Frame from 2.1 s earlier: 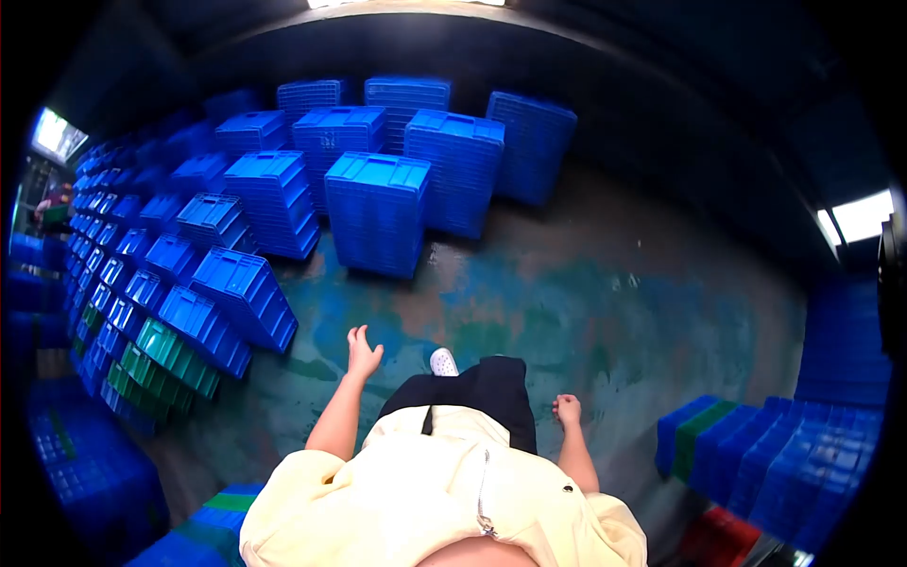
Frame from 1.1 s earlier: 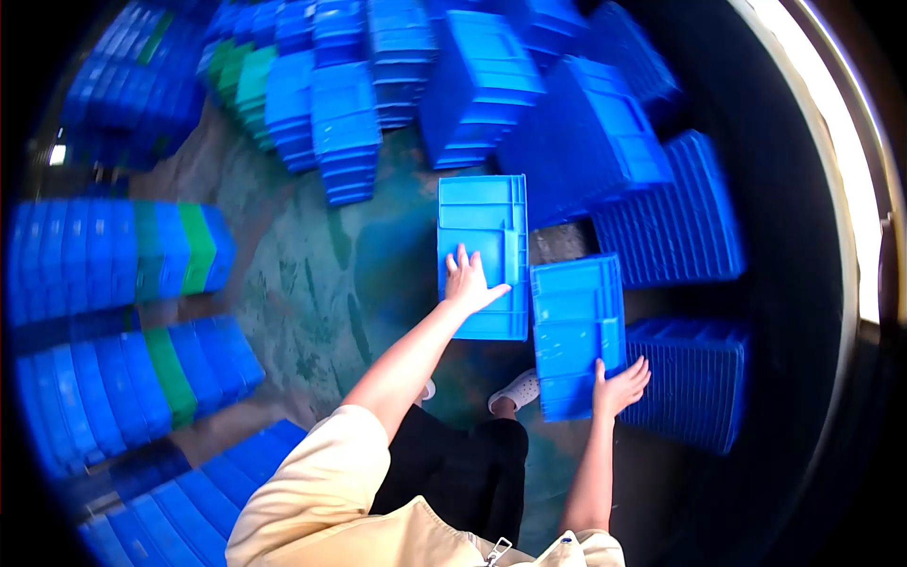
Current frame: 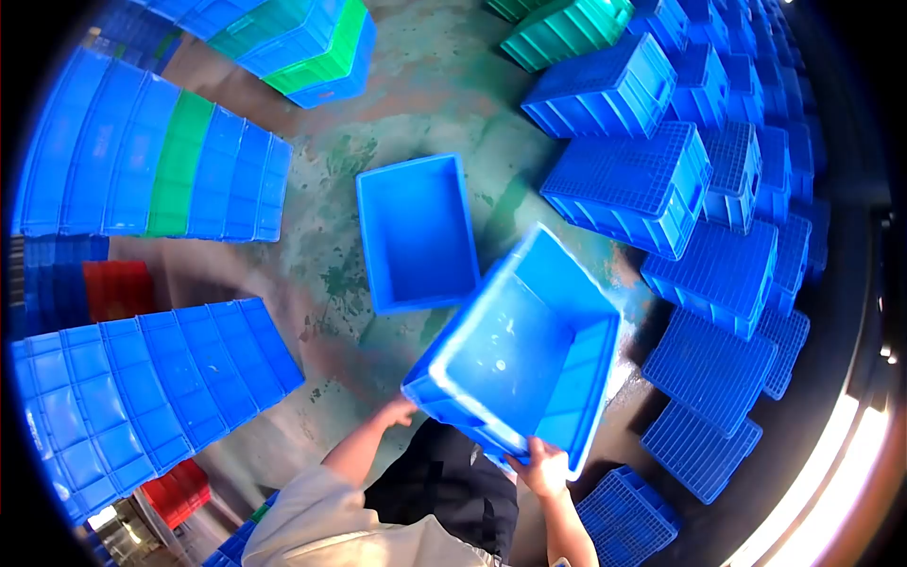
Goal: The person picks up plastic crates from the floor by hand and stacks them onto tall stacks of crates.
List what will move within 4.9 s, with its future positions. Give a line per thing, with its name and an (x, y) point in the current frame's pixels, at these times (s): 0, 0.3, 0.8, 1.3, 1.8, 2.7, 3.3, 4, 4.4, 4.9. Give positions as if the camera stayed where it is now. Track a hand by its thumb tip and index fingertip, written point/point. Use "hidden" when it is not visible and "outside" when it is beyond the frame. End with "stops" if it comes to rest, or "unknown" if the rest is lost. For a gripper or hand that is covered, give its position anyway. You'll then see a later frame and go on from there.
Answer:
blue plastic crate: (517, 354) (418, 258) (397, 225) (393, 219) (410, 222) stops
blue plastic crate: (626, 520) (626, 520) (626, 520) (626, 520) (626, 520) (627, 525) (580, 518) (547, 544) (548, 543) (579, 525)
blue plastic crate: (701, 448) (701, 448) (701, 448) (701, 448) (701, 448) (701, 448) (701, 448) (662, 475) (659, 476) (573, 429)
left hand: (425, 409)/(419, 394) (409, 342)/(426, 347) (413, 303)/(413, 302) (410, 292)/(417, 293) (461, 338)/(437, 336) (625, 543)/(635, 528) (707, 521)/(733, 502) (671, 532)/(691, 511) (679, 517)/(684, 500) (521, 514)/(509, 495)
right hand: (508, 456)/(529, 445) (428, 361)/(427, 353) (507, 479)/(517, 471) (509, 491)/(516, 487) (533, 528)/(536, 527) (649, 564)/outside outside/(604, 559) outside outside (599, 564)/(586, 558)

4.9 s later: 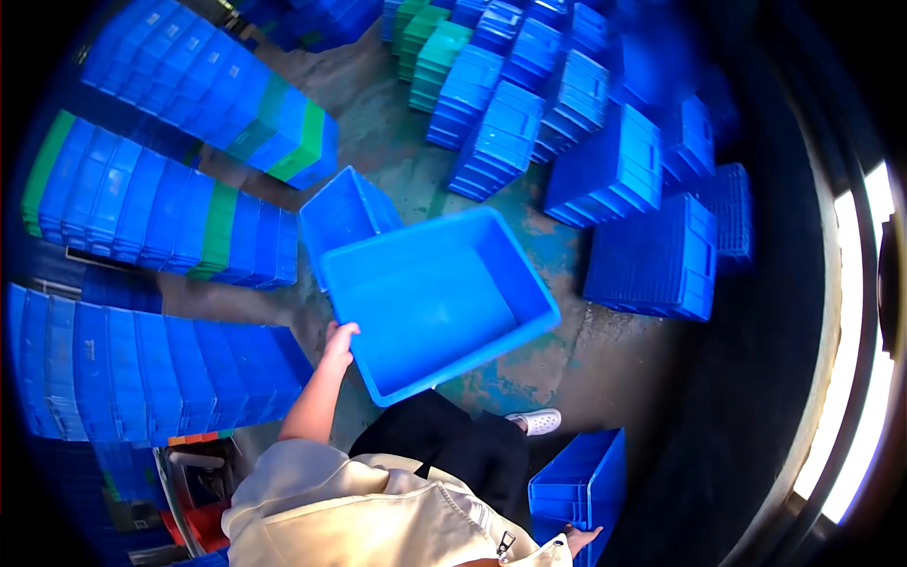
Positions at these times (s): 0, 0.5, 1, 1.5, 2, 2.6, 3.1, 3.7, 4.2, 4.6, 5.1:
blue plastic crate: (578, 489) (506, 376) (374, 195) (311, 226) (307, 215) (312, 202) (313, 188) stops
blue plastic crate: (439, 302) (314, 234) (324, 216) hidden hidden (391, 177) stops
blue plastic crate: (652, 258) (652, 258) (652, 258) (652, 258) (652, 258) (652, 258) (652, 258) (652, 258) (650, 302) (636, 290) (622, 303)
blue plastic crate: (605, 167) (605, 167) (605, 167) (605, 167) (605, 167) (605, 167) (605, 167) (605, 167) (623, 170) (559, 206) (538, 163)
left hand: (357, 329)/(355, 319) (325, 272)/(327, 274) (330, 250)/(339, 252) (267, 275)/(259, 273) (259, 253)/(254, 248) (285, 241)/(282, 239) (283, 232)/(261, 232) (586, 179)/(598, 145) (626, 181)/(644, 160) (586, 212)/(587, 182) (515, 130)/(502, 111)
right hand: (599, 528)/(584, 523) (517, 457)/(528, 456) (341, 256)/(366, 256) (283, 258)/(296, 261) (272, 238)/(293, 245) (322, 232)/(342, 236) (523, 440)/(526, 449) (690, 300)/(674, 306) (664, 350)/(656, 355) (654, 305)/(686, 318) (634, 306)/(650, 326)

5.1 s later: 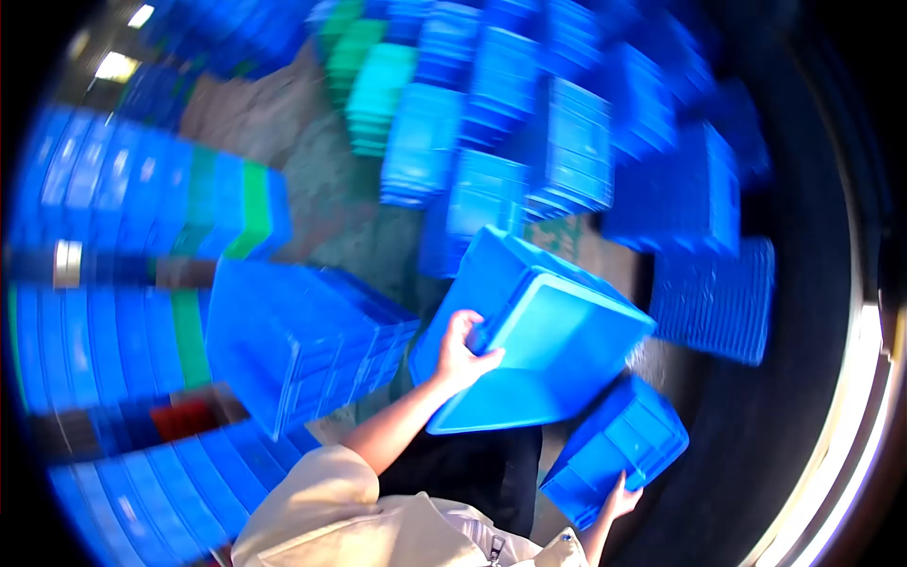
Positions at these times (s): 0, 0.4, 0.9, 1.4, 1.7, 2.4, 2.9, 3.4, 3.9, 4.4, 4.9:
blue plastic crate: (616, 451) (637, 469) (512, 301) (188, 173) (190, 327) (198, 341) (208, 337) (205, 345) (189, 345) stops
blue plastic crate: (527, 333) (305, 292) (251, 331) (247, 330) (302, 399) hidden hidden hidden (273, 342) stops
blue plastic crate: (475, 206) (475, 206) (475, 206) (475, 206) (475, 206) (475, 206) (475, 206) (475, 206) (475, 206) (475, 206) (466, 225)
left hand: (495, 353)/(474, 321) (201, 416)/(196, 404) (229, 418)/(238, 415) (224, 419)/(234, 418) (238, 439)/(232, 437) (240, 434)/(234, 427) (240, 435)/(232, 424) (224, 433)/(226, 420) (226, 424)/(238, 419) (386, 408)/(367, 360) (479, 268)/(498, 231)
right hand: (626, 472)/(640, 481) (623, 514)/(638, 523) (452, 494)/(525, 479) (119, 372)/(101, 341) (161, 438)/(141, 432) (163, 434)/(156, 436) (160, 430)/(155, 431) (160, 437)/(154, 436) (194, 439)/(169, 427) (645, 415)/(648, 419) (773, 352)/(756, 354)

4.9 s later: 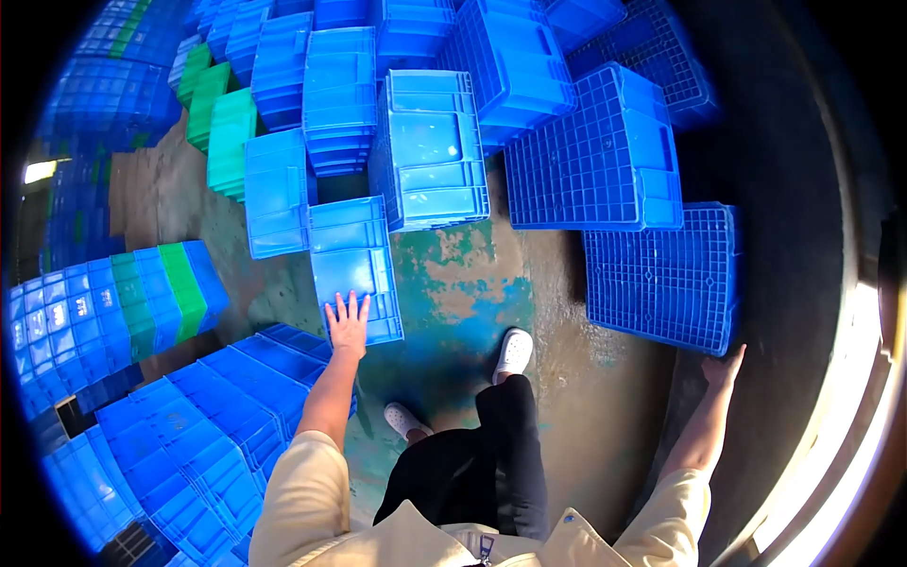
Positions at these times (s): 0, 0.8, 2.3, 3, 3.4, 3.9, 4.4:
blue plastic crate: (170, 456) (170, 456) (170, 456) (170, 456) (170, 456) (170, 456) (231, 476)
blue plastic crate: (354, 269) (403, 363) (142, 543) (149, 528) (178, 532) (174, 541) (178, 507)
blue plastic crate: (660, 276) (622, 341) hidden hidden hidden outside outside
left hand: (361, 340)/(366, 296) (408, 390)/(362, 386) unknown
right hand: (742, 343)/(722, 339) (633, 407)/(674, 412) unknown

